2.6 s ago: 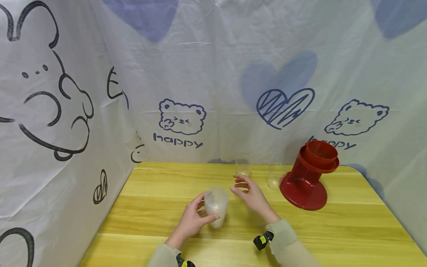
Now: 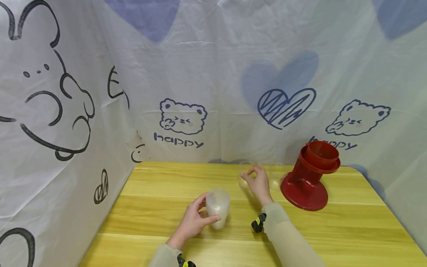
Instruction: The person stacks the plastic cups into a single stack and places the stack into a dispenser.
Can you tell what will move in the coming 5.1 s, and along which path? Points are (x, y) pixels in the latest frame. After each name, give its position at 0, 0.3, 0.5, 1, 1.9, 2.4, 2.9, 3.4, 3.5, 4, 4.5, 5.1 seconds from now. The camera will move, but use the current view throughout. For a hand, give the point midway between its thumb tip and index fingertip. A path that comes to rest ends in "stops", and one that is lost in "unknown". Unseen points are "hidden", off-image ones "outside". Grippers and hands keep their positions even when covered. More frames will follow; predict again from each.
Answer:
clear plastic cup: (246, 174) (247, 177) (246, 178) (243, 179) (236, 174) (232, 172) (225, 178) (221, 184) (221, 186) (219, 195) (218, 200) (218, 203)
right hand: (242, 173) (242, 171) (242, 169) (241, 168) (235, 164) (232, 163) (225, 168) (221, 175) (221, 176) (218, 184) (217, 188) (219, 192)

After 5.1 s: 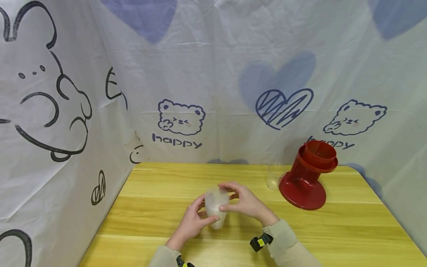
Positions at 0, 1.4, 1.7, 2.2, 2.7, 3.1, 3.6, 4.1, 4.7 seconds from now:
right hand: (218, 192) (224, 186) (235, 177) (254, 168) (268, 166) (271, 165) (272, 166) stops

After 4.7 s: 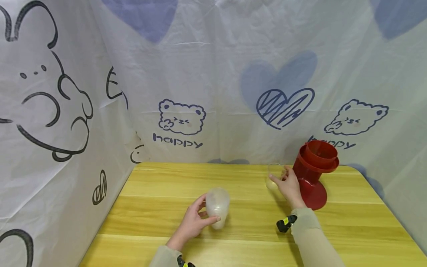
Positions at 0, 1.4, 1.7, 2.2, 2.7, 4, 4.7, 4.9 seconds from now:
clear plastic cup: (276, 179) (264, 182) (261, 181) (258, 179) (250, 176) (227, 181) (222, 192) (221, 193)
right hand: (273, 168) (263, 170) (260, 169) (257, 169) (250, 166) (228, 173) (222, 182) (222, 184)

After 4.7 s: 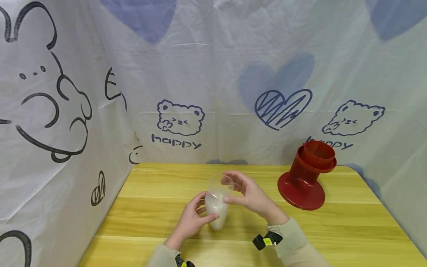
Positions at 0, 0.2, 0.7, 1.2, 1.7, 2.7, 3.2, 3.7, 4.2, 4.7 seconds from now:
stack of clear plastic cups: (217, 209) (217, 209) (216, 209) (217, 210) (217, 209) (217, 208) (217, 207) (218, 207) (226, 206) (239, 202)
clear plastic cup: (220, 192) (220, 194) (218, 198) (217, 202) (217, 205) hidden hidden hidden hidden hidden
left hand: (214, 199) (214, 199) (213, 199) (213, 199) (214, 199) (214, 200) (212, 200) (212, 201) (219, 198) (231, 194)
right hand: (221, 183) (220, 185) (219, 188) (218, 190) (218, 193) (220, 194) (220, 197) (221, 198) (229, 195) (242, 191)

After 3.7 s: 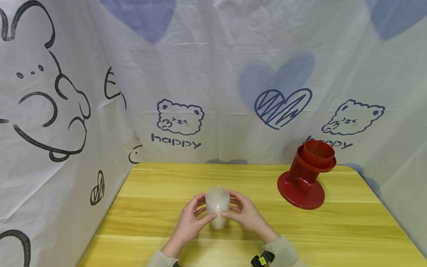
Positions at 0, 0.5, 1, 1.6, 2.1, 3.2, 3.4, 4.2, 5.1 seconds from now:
stack of clear plastic cups: (218, 207) (226, 205) (239, 202) (255, 195) (265, 190) (291, 167) (297, 163) (310, 147) (327, 132)
left hand: (212, 200) (219, 197) (231, 193) (247, 186) (257, 180) (280, 159) (284, 157) (296, 146) (310, 137)
right hand: (220, 197) (229, 194) (242, 191) (257, 185) (267, 178) (293, 154) (298, 151) (314, 134) (329, 121)

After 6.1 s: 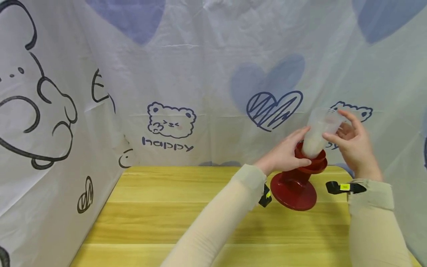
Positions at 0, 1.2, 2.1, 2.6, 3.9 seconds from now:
stack of clear plastic cups: (319, 133) (314, 141) (311, 148) (310, 150) (308, 154)
left hand: (304, 142) (299, 154) (295, 162) (295, 164) (296, 167)
right hand: (323, 123) (314, 135) (312, 141) (311, 142) (311, 144)

